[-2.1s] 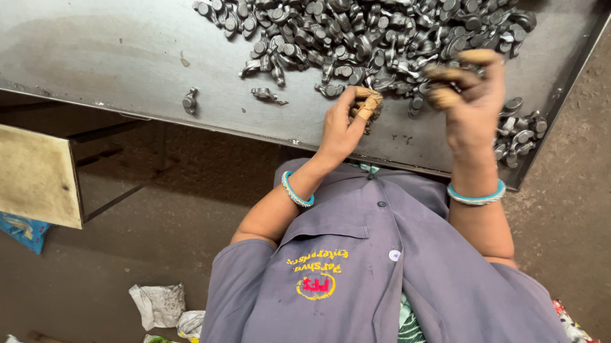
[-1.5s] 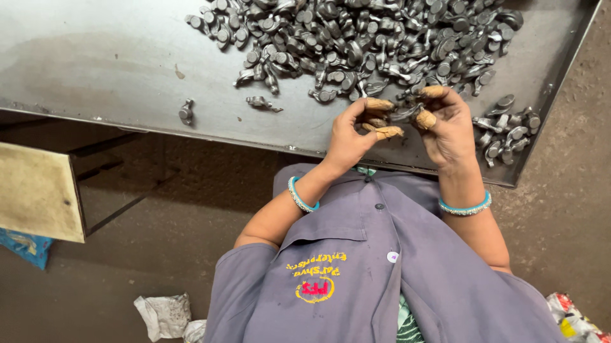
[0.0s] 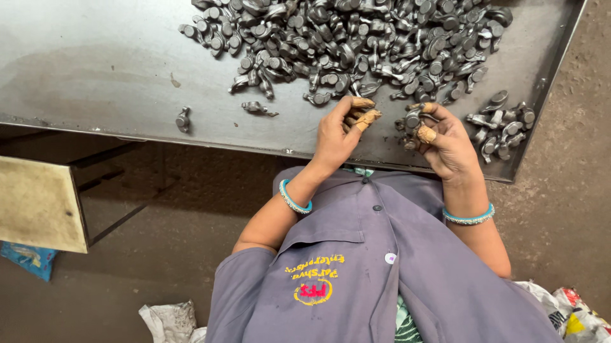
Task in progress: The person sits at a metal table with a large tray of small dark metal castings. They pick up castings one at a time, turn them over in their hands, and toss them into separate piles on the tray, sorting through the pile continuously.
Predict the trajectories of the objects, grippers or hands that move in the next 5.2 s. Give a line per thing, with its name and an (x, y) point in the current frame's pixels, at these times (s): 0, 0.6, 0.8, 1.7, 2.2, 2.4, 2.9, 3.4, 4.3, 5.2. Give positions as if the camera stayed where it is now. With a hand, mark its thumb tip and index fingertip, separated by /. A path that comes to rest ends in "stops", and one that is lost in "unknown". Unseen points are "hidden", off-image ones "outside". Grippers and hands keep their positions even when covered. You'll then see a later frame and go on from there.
small dark metal casting: hidden hidden hidden hidden (409, 93) (408, 109) hidden hidden hidden hidden
left hand: (366, 118)/(368, 102) (351, 124)/(348, 87) (355, 121)/(346, 91) (359, 115)/(355, 98) (353, 114)/(348, 94) (354, 114)/(350, 93) (339, 112)/(326, 77) (341, 119)/(338, 72) (337, 120)/(339, 74) (349, 126)/(347, 82)
right hand: (422, 129)/(422, 112) (382, 99)/(378, 76) (384, 97)/(386, 81) (407, 74)/(422, 46) (409, 101)/(420, 75) (412, 113)/(416, 94) (403, 84)/(422, 56) (372, 114)/(384, 98) (370, 99)/(386, 73) (428, 84)/(437, 65)

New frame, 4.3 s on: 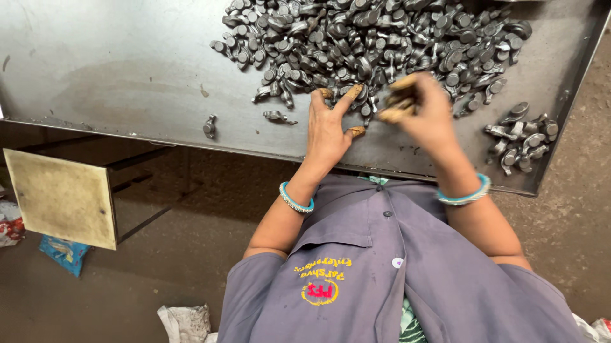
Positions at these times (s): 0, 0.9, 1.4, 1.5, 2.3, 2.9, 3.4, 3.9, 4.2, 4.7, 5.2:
small dark metal casting: hidden hidden (452, 83) (439, 89) hidden hidden hidden hidden hidden hidden hidden
small dark metal casting: hidden hidden hidden hidden (387, 113) (372, 126) (397, 134) (423, 131) (415, 131) (404, 148) hidden
left hand: (354, 131)/(356, 87) (366, 137)/(364, 94) (364, 131)/(356, 93) (366, 130)/(359, 92) (360, 130)/(352, 95) (352, 131)/(349, 96) (362, 131)/(366, 101) (401, 146)/(398, 121) (404, 142)/(395, 120) (381, 131)/(372, 114) (369, 125)/(364, 112)
right hand: (386, 110)/(402, 86) (445, 96)/(454, 78) (441, 105)/(458, 89) (441, 112)/(453, 100) (400, 111)/(405, 96) (384, 130)/(385, 114) (400, 139)/(405, 124) (433, 138)/(443, 116) (428, 136)/(426, 120) (425, 134)/(427, 125) (400, 142)/(404, 124)

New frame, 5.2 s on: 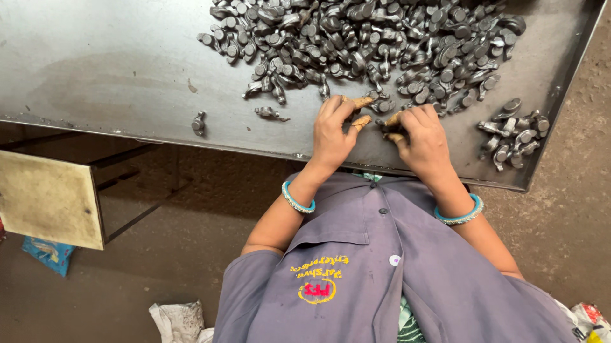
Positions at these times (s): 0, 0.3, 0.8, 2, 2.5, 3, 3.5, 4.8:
small dark metal casting: (384, 124) (384, 130) (416, 124) (416, 122) hidden hidden hidden hidden
small dark metal casting: hidden hidden hidden (372, 95) (382, 118) (392, 142) hidden hidden
left hand: (362, 120)/(357, 106) (363, 125)/(370, 105) (365, 126)/(378, 101) (362, 109)/(364, 86) (378, 121)/(372, 102) (389, 128)/(387, 116) (376, 95)/(381, 77) (348, 102)/(346, 95)
right hand: (392, 136)/(396, 119) (388, 139)/(394, 122) (430, 126)/(422, 114) (429, 121)/(421, 112) (443, 98)/(452, 76) (409, 140)/(408, 132) (427, 120)/(446, 101) (378, 125)/(388, 100)

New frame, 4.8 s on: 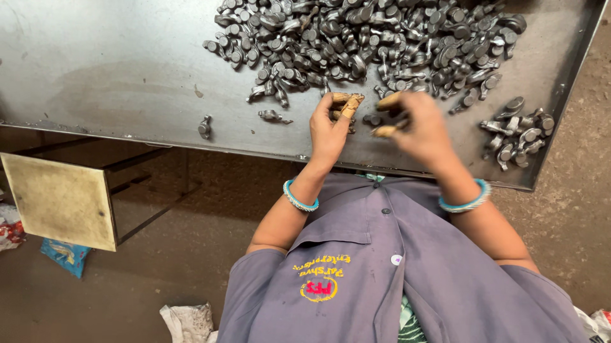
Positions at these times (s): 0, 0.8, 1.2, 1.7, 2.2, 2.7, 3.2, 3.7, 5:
small dark metal casting: (372, 120) (401, 122) (392, 134) hidden hidden hidden hidden hidden hidden
small dark metal casting: hidden hidden hidden (382, 101) (384, 122) (403, 132) hidden hidden hidden
small dark metal casting: hidden hidden hidden hidden hidden hidden (409, 97) (431, 122) hidden
small dark metal casting: hidden hidden hidden hidden hidden hidden hidden (401, 92) (382, 101)
left hand: (352, 105)/(351, 98) (389, 131)/(384, 118) (379, 121)/(378, 117) (359, 112)/(358, 105) (370, 111)/(369, 102) (374, 115)/(376, 99) (388, 104)/(403, 65) (383, 123)/(400, 93) (400, 133)/(397, 114)
right hand: (382, 127)/(392, 102) (415, 126)/(416, 108) (401, 132)/(403, 122) (391, 112)/(386, 93) (389, 128)/(402, 115) (413, 133)/(406, 124) (414, 109)/(422, 88) (439, 124)/(438, 111) (423, 117)/(424, 99)

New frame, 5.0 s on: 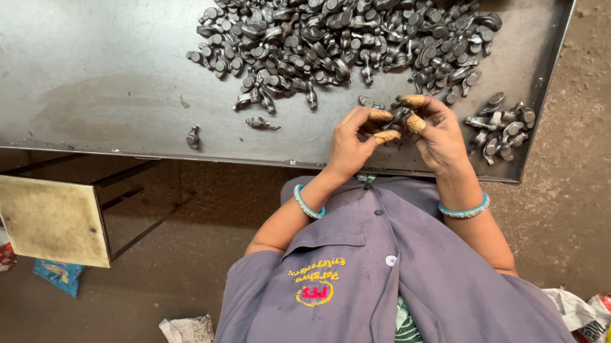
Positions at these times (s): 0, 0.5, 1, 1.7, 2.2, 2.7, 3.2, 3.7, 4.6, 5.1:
small dark metal casting: (399, 116) (385, 135) hidden hidden hidden hidden hidden hidden hidden hidden
small dark metal casting: (368, 103) (368, 103) (369, 102) (386, 102) hidden hidden hidden hidden hidden hidden
small dark metal casting: hidden hidden hidden hidden hidden hidden hidden hidden (403, 133) (451, 14)
left hand: (389, 134)/(385, 115) (372, 118)/(372, 115) (350, 106)/(343, 94) (365, 118)/(360, 96) (326, 114)/(298, 50) (364, 133)/(347, 87) (383, 139)/(383, 122) (357, 132)/(352, 109) (356, 137)/(359, 108) (359, 135)/(362, 109)
right hand: (411, 117)/(410, 99) (398, 128)/(396, 121) (378, 110)/(386, 97) (404, 96)/(410, 71) (343, 84)/(341, 62) (403, 115)/(412, 97) (410, 125)/(408, 112) (401, 102)/(412, 72) (414, 135)/(410, 119) (412, 98)/(425, 66)

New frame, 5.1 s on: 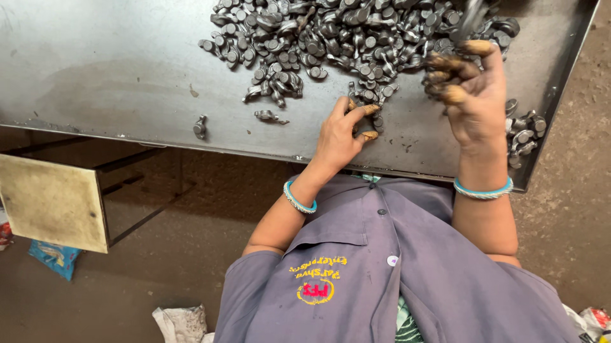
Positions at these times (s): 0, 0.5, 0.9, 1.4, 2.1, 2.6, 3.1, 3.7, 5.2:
small dark metal casting: hidden (400, 115) (418, 127) hidden hidden hidden hidden hidden hidden
small dark metal casting: (378, 122) (378, 122) (378, 122) (378, 122) (382, 117) (392, 135) hidden hidden hidden
small dark metal casting: hidden hidden hidden hidden (351, 99) (351, 99) (351, 99) (352, 103) (408, 124)
small dark metal casting: hidden hidden hidden hidden (390, 103) (390, 103) (390, 103) (419, 116) hidden
left hand: (366, 135)/(371, 109) (371, 136)/(374, 115) (369, 119)/(364, 102) (354, 99)/(357, 92) (362, 114)/(365, 106) (382, 124)/(383, 124) (355, 116)/(345, 86) (360, 119)/(352, 90) (395, 122)/(402, 105)
right hand: (423, 100)/(439, 69) (404, 122)/(412, 105) (429, 131)/(422, 114) (442, 85)/(457, 59) (395, 130)/(399, 105) (404, 134)/(403, 127) (389, 117)/(401, 89) (437, 106)/(424, 107) (416, 120)/(412, 111)

